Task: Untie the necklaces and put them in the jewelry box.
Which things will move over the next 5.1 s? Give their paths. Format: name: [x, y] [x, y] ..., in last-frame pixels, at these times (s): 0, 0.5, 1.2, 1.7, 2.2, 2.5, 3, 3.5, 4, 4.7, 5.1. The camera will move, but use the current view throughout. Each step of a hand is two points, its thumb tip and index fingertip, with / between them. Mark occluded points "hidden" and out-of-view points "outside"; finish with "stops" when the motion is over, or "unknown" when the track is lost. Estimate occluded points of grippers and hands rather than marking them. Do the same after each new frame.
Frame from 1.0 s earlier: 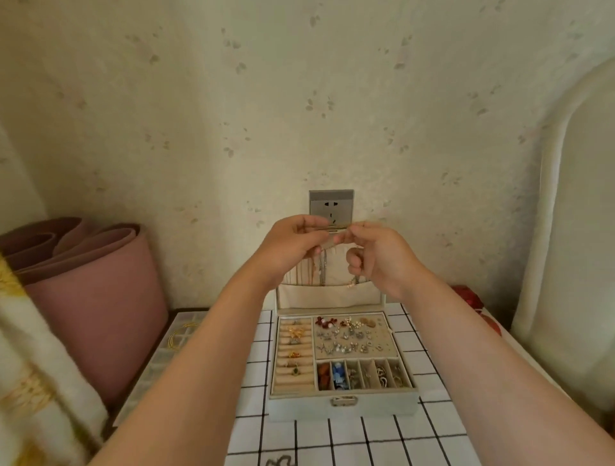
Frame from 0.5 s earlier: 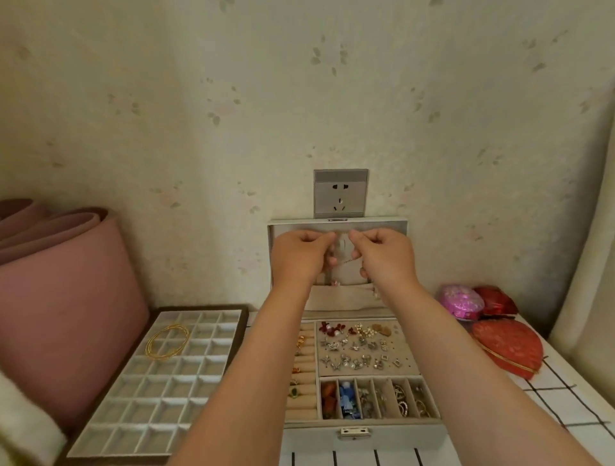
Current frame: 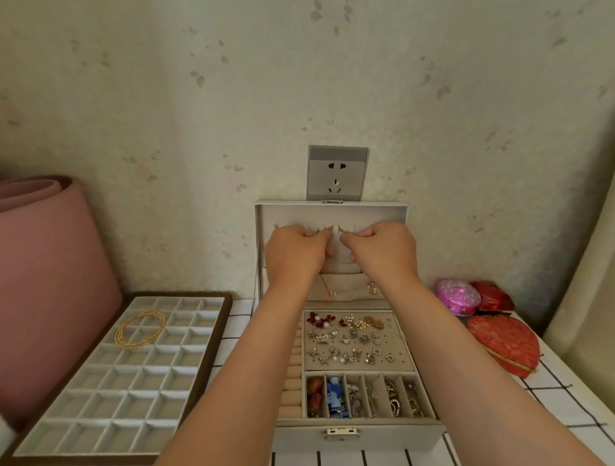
gold pendant necklace: [331, 261] [339, 258] [336, 252] stops
dark silver chain necklace: outside outside outside outside outside outside outside outside outside outside [274, 455]
left hand: [331, 233]/[332, 249] [338, 249]/[339, 257] [322, 256]/[336, 247] [320, 273]/[326, 273] [328, 278]/[327, 273] [327, 279]/[327, 271] [298, 315]/[302, 314] outside outside outside [229, 424]/outside
right hand: [345, 231]/[350, 252] [323, 273]/[338, 281] [319, 275]/[316, 282] [338, 272]/[341, 276] [335, 265]/[331, 260] [331, 282]/[326, 279] [310, 319]/[291, 320] outside outside outside [299, 405]/outside

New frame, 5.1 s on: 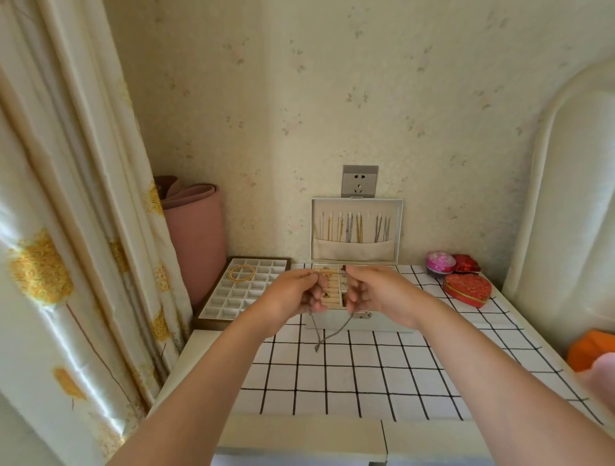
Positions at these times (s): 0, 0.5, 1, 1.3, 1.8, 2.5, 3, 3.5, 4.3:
dark silver chain necklace: [325, 329] [362, 262] [369, 229] [370, 239] [371, 238] [370, 238] [378, 238] [373, 233] [367, 228]
left hand: [315, 278]/[327, 288] [348, 221]/[355, 229] [357, 194]/[364, 198] [358, 212]/[358, 220] [363, 211]/[359, 228] [363, 235]/[372, 236] [379, 243]/[383, 247] [379, 237]/[382, 244] [364, 246]/[360, 241]
right hand: [344, 267]/[352, 288] [378, 219]/[370, 224] [385, 193]/[378, 195] [377, 208]/[374, 213] [376, 207]/[379, 213] [359, 248]/[361, 251] [376, 233]/[382, 243] [366, 250]/[368, 254] [370, 219]/[368, 223]

